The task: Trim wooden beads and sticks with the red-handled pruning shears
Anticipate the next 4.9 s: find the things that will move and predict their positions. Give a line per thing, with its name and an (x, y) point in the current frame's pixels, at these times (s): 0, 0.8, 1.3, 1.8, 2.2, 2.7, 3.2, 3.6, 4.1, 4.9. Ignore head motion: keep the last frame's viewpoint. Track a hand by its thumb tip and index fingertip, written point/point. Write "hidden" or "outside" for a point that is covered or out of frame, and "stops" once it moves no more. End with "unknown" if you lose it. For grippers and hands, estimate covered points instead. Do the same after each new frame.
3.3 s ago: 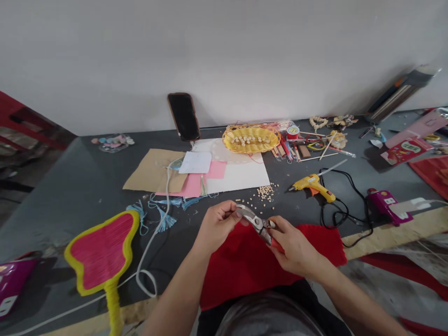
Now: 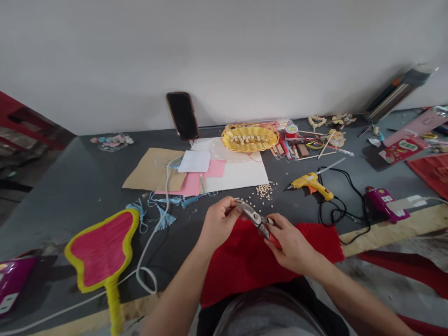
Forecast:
red-handled pruning shears: (258, 219) (256, 220) (256, 219) (258, 219) (257, 218) (259, 219) (258, 221) (259, 219) (266, 215) (257, 217)
right hand: (272, 240)/(262, 234) (270, 240)/(259, 232) (273, 237)/(265, 234) (272, 236)/(264, 232) (270, 239)/(268, 237) (276, 241)/(264, 229) (272, 243)/(266, 239) (271, 239)/(265, 233) (273, 233)/(264, 225) (279, 238)/(265, 226)

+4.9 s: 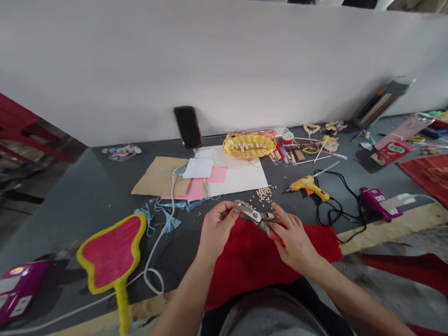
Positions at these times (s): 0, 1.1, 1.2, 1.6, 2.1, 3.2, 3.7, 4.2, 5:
red-handled pruning shears: (258, 217) (258, 224) (258, 224) (258, 224) (258, 222) (258, 224) (260, 228) (260, 222) (261, 226)
left hand: (241, 207)/(241, 208) (242, 212)/(244, 214) (242, 212)/(244, 215) (245, 213)/(244, 216) (246, 211)/(247, 214) (246, 214)/(244, 217) (249, 218)/(245, 219) (247, 211)/(247, 215) (249, 216)/(248, 219)
right hand: (280, 237)/(265, 227) (276, 242)/(264, 236) (277, 242)/(265, 235) (278, 242)/(266, 236) (279, 242)/(266, 235) (275, 242)/(266, 237) (279, 246)/(266, 240) (276, 241)/(268, 237) (280, 246)/(269, 243)

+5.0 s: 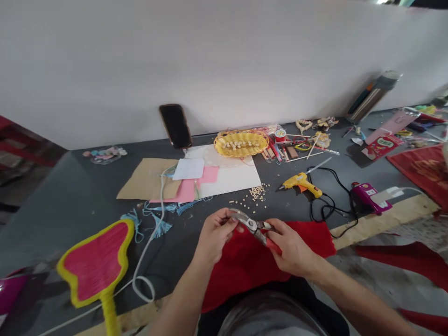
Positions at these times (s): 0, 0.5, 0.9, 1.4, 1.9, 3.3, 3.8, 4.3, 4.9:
red-handled pruning shears: (254, 227) (252, 228) (251, 227) (252, 228) (253, 225) (296, 148) (298, 149) (296, 148) (256, 182)
long thin wooden stick: hidden hidden hidden hidden hidden (225, 211) (187, 243) (187, 239) (192, 237)
left hand: (240, 217)/(240, 220) (238, 220)/(237, 222) (238, 216)/(239, 220) (241, 217)/(240, 220) (241, 215)/(240, 219) (234, 207)/(234, 209) (225, 214)/(229, 214) (223, 210)/(225, 208) (235, 214)/(237, 213)
right hand: (273, 245)/(262, 244) (271, 244)/(260, 240) (269, 244)/(260, 240) (271, 245)/(259, 242) (267, 240)/(259, 234) (297, 157)/(300, 157) (299, 157)/(300, 152) (296, 155)/(298, 151) (269, 192)/(269, 195)

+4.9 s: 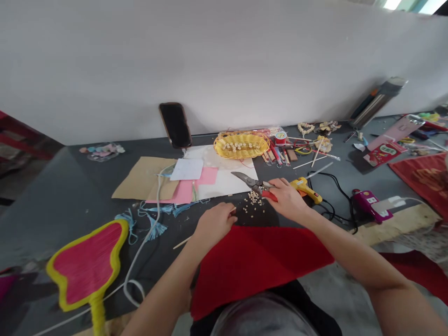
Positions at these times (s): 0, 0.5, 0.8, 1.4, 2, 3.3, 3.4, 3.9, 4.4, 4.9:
red-handled pruning shears: (255, 186) (281, 198) (258, 221) (248, 233) (247, 233) (250, 237) (250, 238) (252, 235) (252, 238) (253, 233)
long thin wooden stick: (188, 241) (192, 243) (224, 219) hidden hidden hidden hidden hidden hidden hidden
left hand: (233, 218)/(234, 217) (235, 209)/(236, 201) (229, 217)/(232, 217) (228, 222)/(232, 226) (228, 223)/(232, 225) (232, 225)/(233, 233) (233, 225)/(231, 233) (234, 224)/(233, 227) (237, 229)/(229, 233) (236, 224)/(235, 229)
right hand: (268, 196)/(268, 200) (283, 218)/(276, 208) (272, 241)/(263, 235) (265, 253)/(257, 246) (263, 255)/(256, 246) (265, 254)/(256, 251) (265, 255)/(256, 251) (268, 251)/(258, 247) (269, 254)/(259, 251) (267, 251)/(258, 246)

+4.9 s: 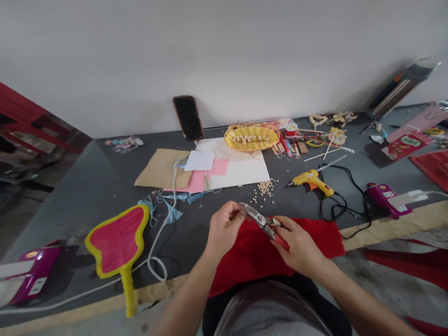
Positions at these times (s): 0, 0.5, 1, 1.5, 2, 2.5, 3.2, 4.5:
left hand: (246, 211)/(245, 215) (247, 213)/(244, 217) (247, 213)/(243, 217) (251, 211)/(247, 216) (231, 189)/(233, 186) (234, 182)/(235, 183) (236, 191)/(240, 194) (249, 209)/(249, 216)

